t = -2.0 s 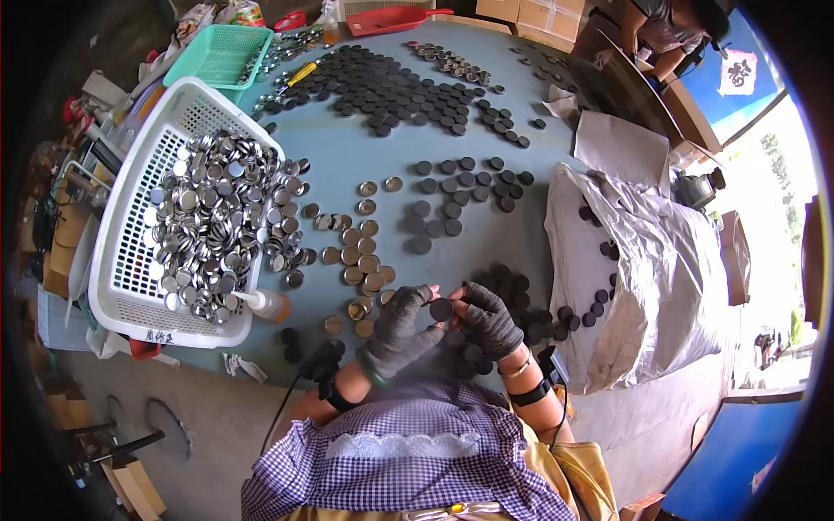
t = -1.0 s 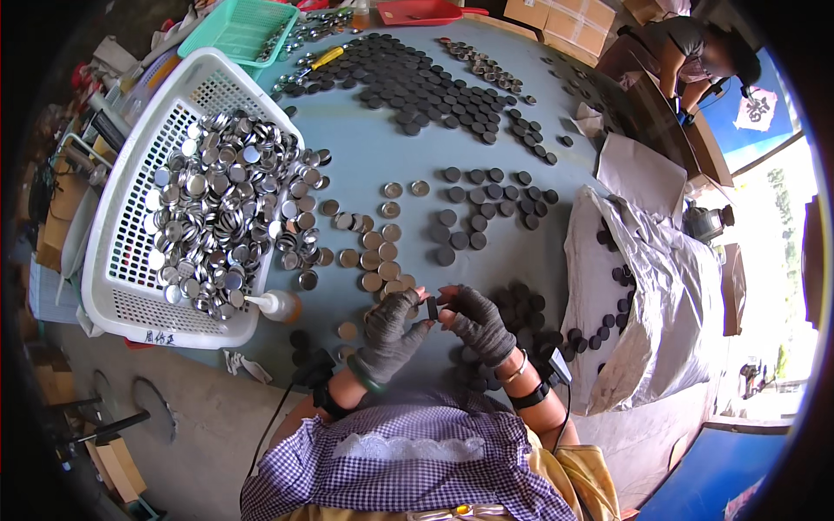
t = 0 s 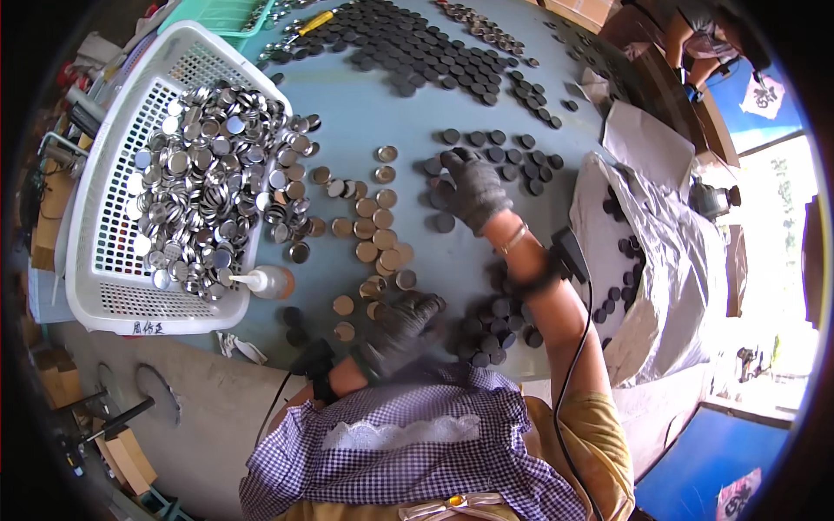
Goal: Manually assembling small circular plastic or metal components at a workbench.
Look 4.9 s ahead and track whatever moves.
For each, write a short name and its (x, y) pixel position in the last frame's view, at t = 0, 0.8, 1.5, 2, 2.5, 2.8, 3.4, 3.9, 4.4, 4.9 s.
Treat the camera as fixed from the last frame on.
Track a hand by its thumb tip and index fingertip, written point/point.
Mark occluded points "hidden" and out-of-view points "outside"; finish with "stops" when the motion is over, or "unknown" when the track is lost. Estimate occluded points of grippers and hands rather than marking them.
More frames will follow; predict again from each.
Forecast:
black disc: hidden (466, 310) (447, 296) (416, 241) (393, 157) hidden hidden hidden hidden hidden
black disc: hidden hidden hidden hidden hidden hidden hidden (489, 303) (473, 308) (463, 303)
left hand: (431, 325)/(439, 297) (465, 325)/(470, 294) (441, 308)/(436, 280) (410, 277)/(395, 245) (393, 286)/(379, 257) (429, 313)/(429, 286) (504, 280)/(508, 256) (489, 319)/(489, 292) (471, 321)/(476, 293) (459, 322)/(456, 291)
right hand: (434, 188)/(439, 167) (475, 314)/(474, 297) (472, 305)/(466, 276) (419, 252)/(418, 233) (393, 161)/(393, 152) (450, 159)/(454, 137) (539, 300)/(545, 290) (507, 306)/(502, 291) (479, 313)/(486, 285) (482, 304)/(480, 278)

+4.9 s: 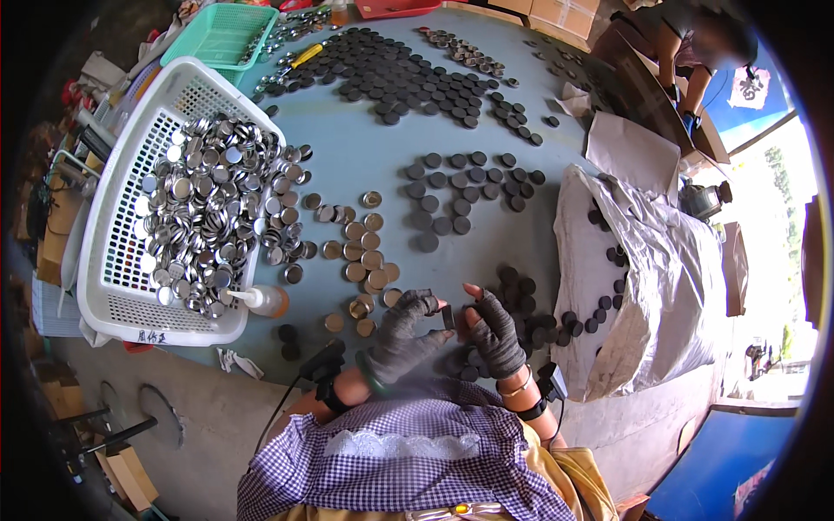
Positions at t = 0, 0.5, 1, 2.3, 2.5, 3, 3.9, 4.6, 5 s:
black disc: (448, 317) (420, 294) (375, 196) (400, 185) stops
black disc: hidden hidden hidden (451, 338) (446, 333) (436, 322) (380, 218) (394, 228) hidden
left hand: (446, 334)/(440, 304) (422, 314)/(411, 284) (387, 305)/(375, 280) (444, 355)/(450, 332) (443, 348)/(438, 322) (431, 337)/(426, 308) (393, 323)/(383, 296) (407, 335)/(398, 309) (421, 316)/(417, 289)
right hand: (466, 317)/(465, 292) (426, 306)/(424, 283) (376, 208)/(378, 196) (469, 330)/(471, 314) (466, 327)/(465, 307) (448, 328)/(446, 307) (381, 229)/(381, 221) (402, 234)/(401, 217) (449, 253)/(467, 201)

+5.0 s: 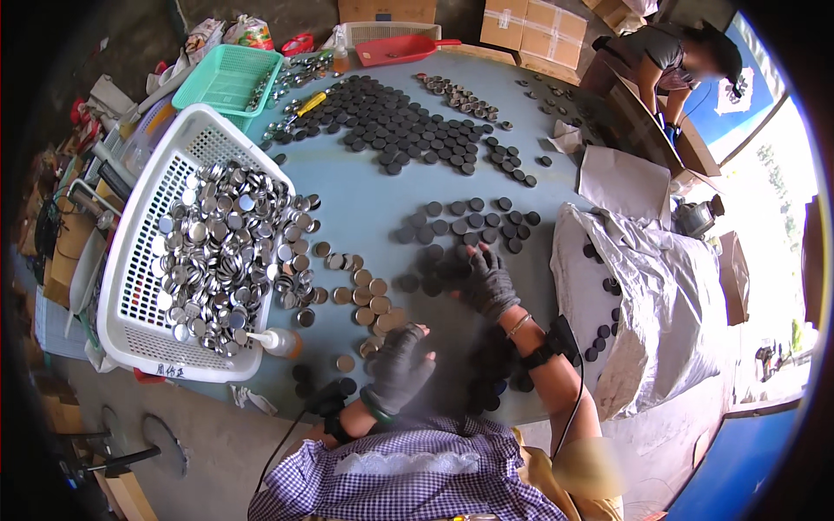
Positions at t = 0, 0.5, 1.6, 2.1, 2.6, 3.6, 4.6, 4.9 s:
bunch of black discs: (469, 234) (466, 227) (446, 219) (441, 184) (430, 147) (442, 162) hidden hidden
left hand: (428, 356)/(423, 331) (416, 339)/(411, 317) (439, 264)/(414, 225) (433, 216)/(413, 187) (421, 180)/(401, 157) (419, 342)/(418, 332) (377, 394)/(373, 385) (369, 396)/(364, 388)
right hand: (452, 296)/(467, 246) (403, 271)/(418, 227) (467, 264)/(484, 218) (446, 229)/(466, 189) (430, 191)/(453, 160) (418, 211)/(418, 192) (387, 261)/(378, 241) (363, 268)/(353, 246)

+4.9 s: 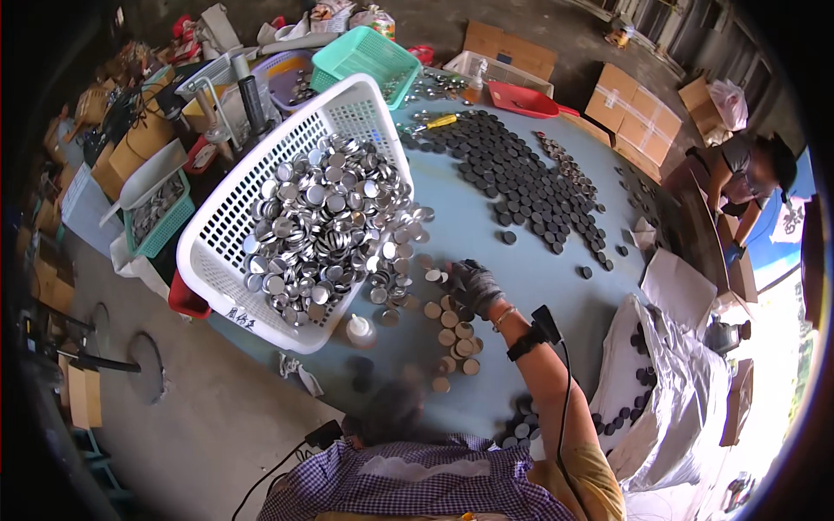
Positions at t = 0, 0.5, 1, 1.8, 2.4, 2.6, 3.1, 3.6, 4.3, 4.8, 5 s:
silver metal cap: hidden (452, 276) (505, 308) (500, 319) stops
left hand: (417, 408)/(417, 398) (417, 410)/(416, 399) (430, 403)/(427, 396) (433, 418)/(434, 388) (440, 447)/(453, 400) (443, 448)/(454, 396) (451, 438)/(467, 419) (457, 432)/(464, 396) (462, 408)/(481, 418) (461, 439)/(470, 395) (453, 440)/(454, 391)
right hand: (452, 291)/(449, 268) (448, 309)/(447, 275) (506, 316)/(510, 291) (457, 396)/(453, 388) (450, 440)/(450, 417) (437, 448)/(442, 419) (434, 445)/(444, 415) (454, 421)/(456, 415) (453, 431)/(451, 413) (456, 432)/(459, 409) (450, 433)/(452, 405)

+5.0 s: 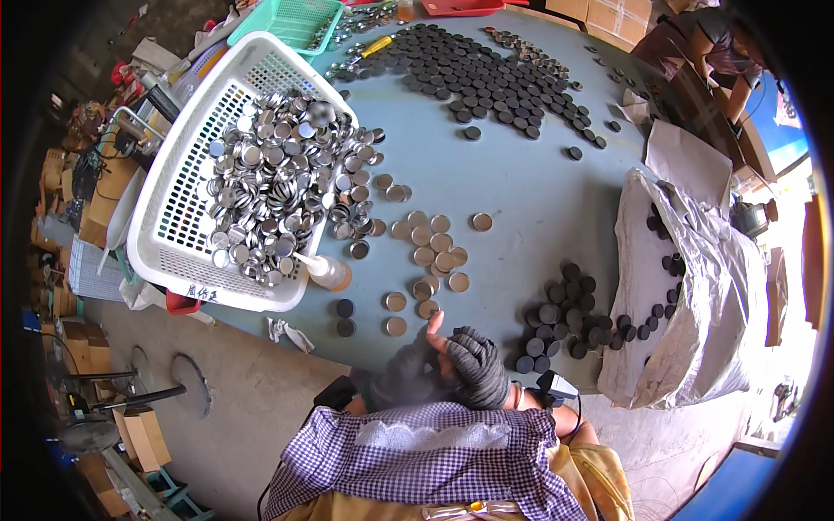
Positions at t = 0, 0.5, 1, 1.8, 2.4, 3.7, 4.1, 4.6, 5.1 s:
left hand: (452, 372)/(438, 315) (452, 371)/(436, 313) (444, 389)/(448, 321) (452, 377)/(457, 320) (421, 356)/(417, 341) (410, 299)/(402, 281) (418, 294)/(409, 277) stops
right hand: (443, 365)/(431, 331) (438, 372)/(425, 329) (446, 357)/(454, 322) (449, 338)/(449, 331) (473, 312)/(470, 307) (480, 228)/(475, 219) (407, 207)/(404, 184) (423, 203)/(417, 175) (394, 187)/(391, 172)

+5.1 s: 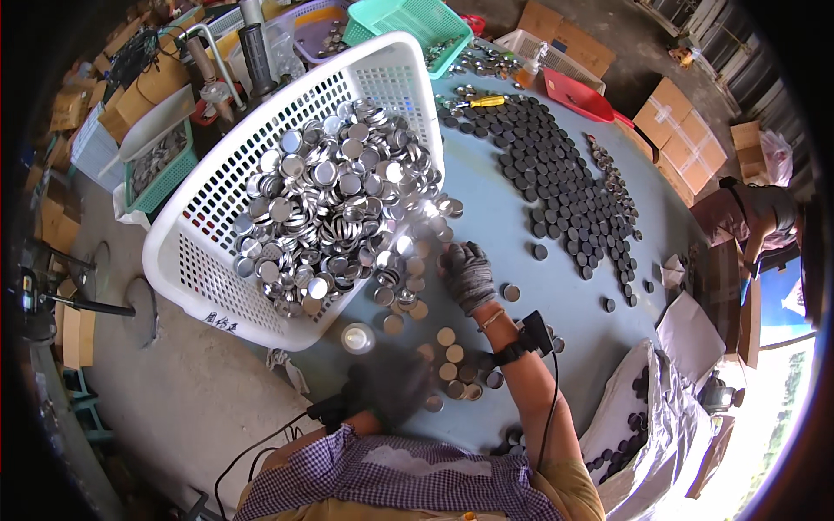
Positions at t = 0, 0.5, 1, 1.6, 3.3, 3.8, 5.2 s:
left hand: (429, 380)/(427, 366) (429, 379)/(426, 361) (428, 376)/(427, 360) (421, 376)/(422, 361) (417, 372)/(418, 362) stops
right hand: (442, 264)/(446, 248) (445, 284)/(432, 267) (441, 312)/(432, 289) (461, 337)/(453, 317) (487, 358)/(494, 332) (456, 382)/(462, 353) (471, 360)/(479, 336)

